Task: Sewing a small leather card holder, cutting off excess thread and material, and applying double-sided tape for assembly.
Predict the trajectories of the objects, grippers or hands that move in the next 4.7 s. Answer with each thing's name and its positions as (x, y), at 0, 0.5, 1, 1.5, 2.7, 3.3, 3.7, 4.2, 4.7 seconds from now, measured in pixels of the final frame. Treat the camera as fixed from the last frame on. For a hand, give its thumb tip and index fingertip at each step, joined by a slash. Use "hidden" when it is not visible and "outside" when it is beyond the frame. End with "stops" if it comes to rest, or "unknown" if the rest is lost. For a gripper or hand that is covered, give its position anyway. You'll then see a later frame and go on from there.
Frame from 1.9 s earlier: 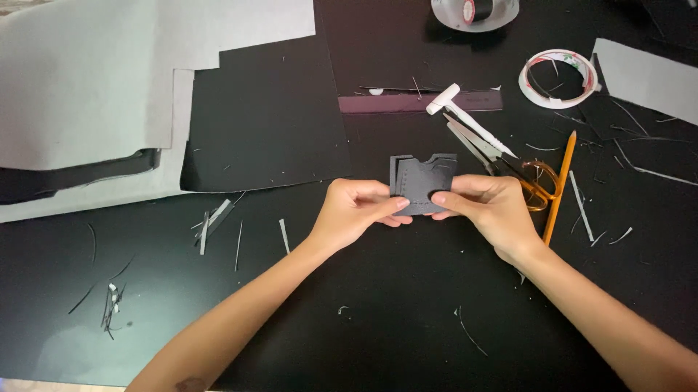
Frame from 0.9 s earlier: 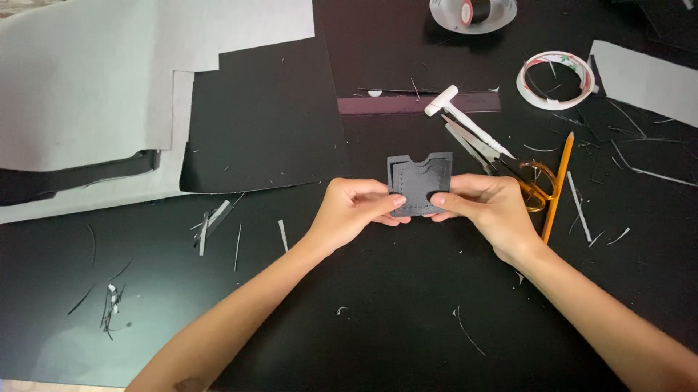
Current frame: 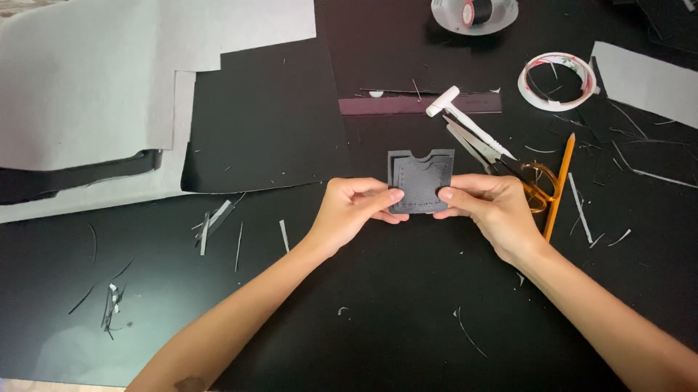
left hand: (403, 198)/(408, 196) (405, 201)/(405, 200) (403, 201)/(401, 202) (404, 203)/(403, 199) (403, 203)/(402, 202) (401, 204)/(401, 201) (402, 203)/(402, 201) (401, 204)/(399, 202) (405, 212)/(400, 214)
right hand: (439, 192)/(434, 184) (439, 194)/(434, 184) (438, 197)/(434, 186) (438, 198)/(433, 185) (436, 197)/(432, 185) (436, 197)/(432, 185) (436, 198)/(432, 185) (434, 205)/(430, 193) (430, 206)/(429, 196)

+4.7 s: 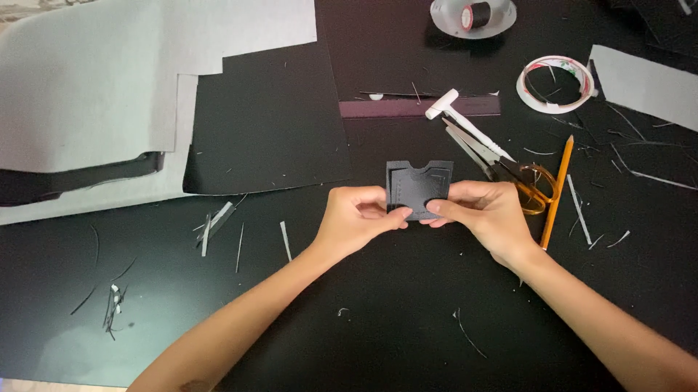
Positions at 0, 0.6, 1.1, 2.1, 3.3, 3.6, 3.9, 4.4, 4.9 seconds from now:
black leather card holder pieces: (419, 191) (420, 190) (417, 189) (416, 201) (414, 206) stops
left hand: (405, 213)/(400, 215) (405, 211)/(393, 224) (406, 210)/(392, 225) (399, 199)/(399, 197) (399, 210)/(392, 199) (400, 217)/(393, 194) (398, 222)/(392, 195) (401, 225)/(390, 195) (393, 228)/(385, 186)
right hand: (430, 208)/(429, 198) (433, 205)/(430, 199) (434, 198)/(429, 191) (441, 195)/(435, 186) (428, 207)/(427, 194) (431, 218)/(428, 193) (432, 218)/(429, 192) (432, 226)/(429, 185) (433, 227)/(425, 191)

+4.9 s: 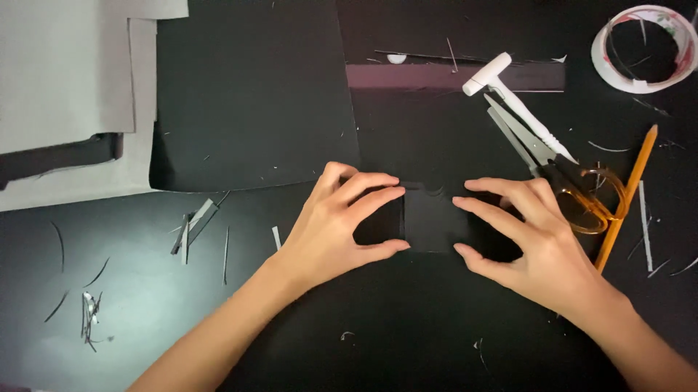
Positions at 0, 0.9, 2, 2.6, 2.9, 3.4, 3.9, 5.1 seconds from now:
left hand: (410, 243)/(404, 192) (414, 232)/(413, 212) (416, 247)/(421, 241) stops
right hand: (459, 244)/(456, 202) (459, 240)/(459, 204) (457, 247)/(459, 201) (459, 252)/(459, 203) (459, 252)/(458, 203) (459, 253)/(459, 204) (464, 244)/(461, 200) (477, 244)/(463, 206)

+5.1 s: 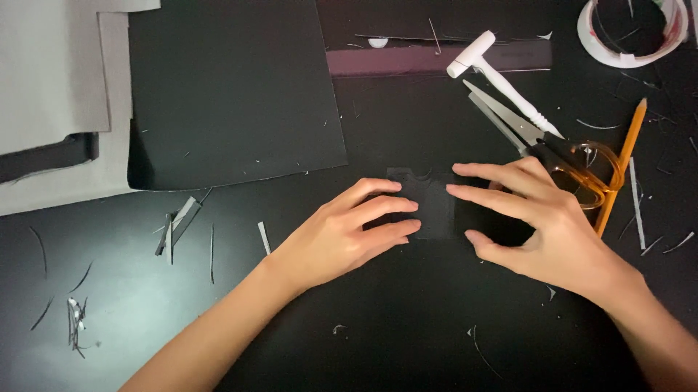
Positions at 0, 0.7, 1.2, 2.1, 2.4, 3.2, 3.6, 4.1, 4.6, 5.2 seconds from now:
left hand: (405, 237)/(411, 229) (405, 235)/(411, 225) (393, 228)/(401, 212) (392, 230)/(396, 212) (391, 233)/(397, 215) (400, 240)/(393, 213) stops
right hand: (466, 230)/(450, 192) (449, 231)/(443, 195) (440, 230)/(433, 199) (438, 229)/(432, 199) (439, 229)/(433, 199) (440, 230)/(439, 196) (441, 231)/(438, 195) (448, 234)/(452, 193) stops

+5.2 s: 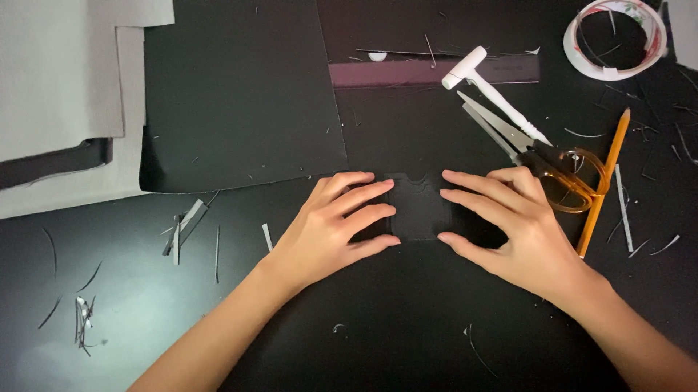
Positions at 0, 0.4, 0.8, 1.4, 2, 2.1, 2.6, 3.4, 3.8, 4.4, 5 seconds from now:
left hand: (398, 239)/(389, 214) (393, 233)/(390, 214) (395, 237)/(390, 215) (397, 241)/(389, 215) (396, 229)/(389, 216) (396, 229)/(392, 215) (395, 228)/(397, 216) (400, 239)/(418, 233) (391, 232)/(414, 234) (391, 233)/(404, 229) (389, 231)/(405, 229)
right hand: (441, 234)/(442, 194) (448, 231)/(443, 193) (454, 228)/(444, 197) (446, 235)/(442, 198) (447, 227)/(441, 199) (446, 227)/(442, 198) (446, 231)/(435, 216) (450, 231)/(438, 218) (445, 239)/(426, 217) (426, 252)/(423, 224) (422, 256)/(415, 221)

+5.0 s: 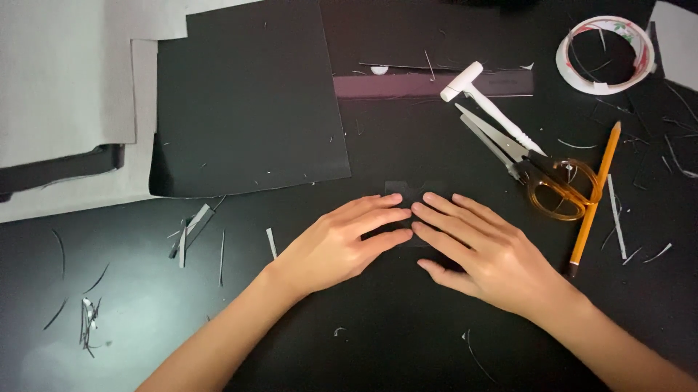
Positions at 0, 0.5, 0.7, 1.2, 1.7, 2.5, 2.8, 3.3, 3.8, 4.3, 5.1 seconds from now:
left hand: (389, 237)/(405, 235) (393, 239)/(406, 230) (367, 202)/(376, 199) (383, 227)/(388, 201) (417, 274)/(410, 219) (412, 248)/(407, 225) (405, 243)/(408, 225) (405, 244)/(409, 226) (406, 245)/(410, 225) (401, 242)/(408, 224) (397, 237)/(398, 215)
right hand: (421, 261)/(415, 227) (420, 261)/(414, 227) (416, 264)/(414, 229) (418, 268)/(414, 228) (422, 270)/(417, 225) (439, 241)/(431, 215) (440, 243)/(430, 219) (440, 243)/(431, 219) (439, 243)/(431, 219) (433, 248)/(423, 225) (436, 245)/(425, 228)

